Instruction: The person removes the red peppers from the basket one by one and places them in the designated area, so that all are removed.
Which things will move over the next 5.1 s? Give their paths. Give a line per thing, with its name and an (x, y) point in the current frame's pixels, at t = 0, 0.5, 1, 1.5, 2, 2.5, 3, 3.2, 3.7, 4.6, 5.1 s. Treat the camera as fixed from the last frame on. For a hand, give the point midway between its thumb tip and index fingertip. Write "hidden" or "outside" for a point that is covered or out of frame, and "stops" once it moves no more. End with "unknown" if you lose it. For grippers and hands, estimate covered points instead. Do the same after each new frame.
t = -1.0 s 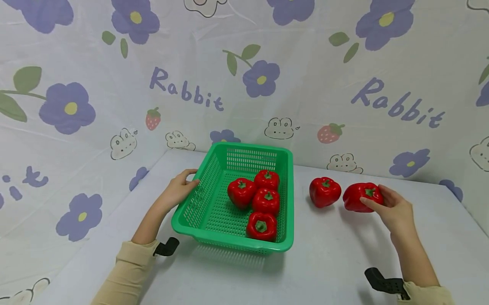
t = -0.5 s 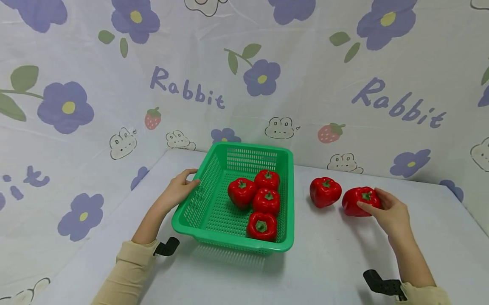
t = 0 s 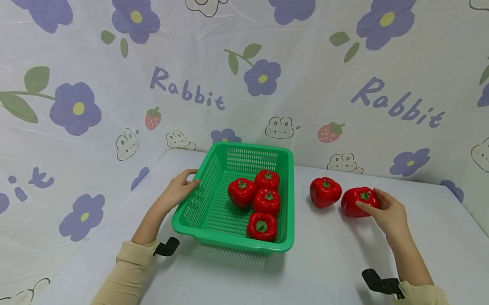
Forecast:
right hand: (361, 191) (357, 188) (358, 189) (361, 187) (354, 177) (339, 169) (318, 166) (311, 166) (295, 165) (271, 165) (261, 163)

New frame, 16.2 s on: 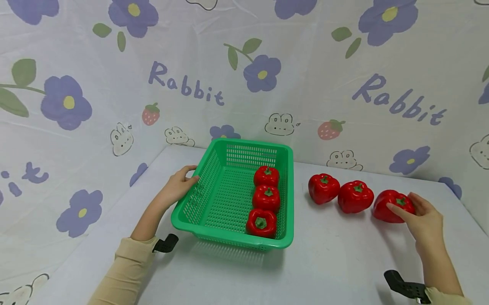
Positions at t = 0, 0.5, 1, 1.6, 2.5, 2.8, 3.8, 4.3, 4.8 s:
right hand: (393, 192) (392, 190) (393, 192) (397, 189) (362, 175) (342, 176) (296, 188) (284, 191) (280, 191)

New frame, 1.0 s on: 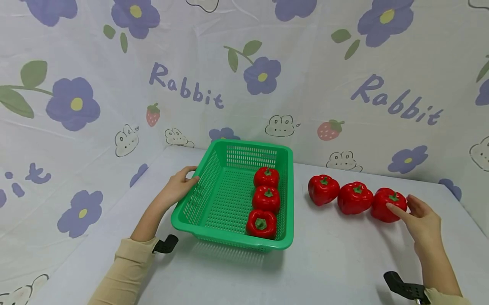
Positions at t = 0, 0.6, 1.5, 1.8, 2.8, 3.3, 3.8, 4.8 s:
right hand: (393, 193) (396, 190) (361, 176) (342, 177) (295, 188) (284, 192) (280, 192) (258, 204)

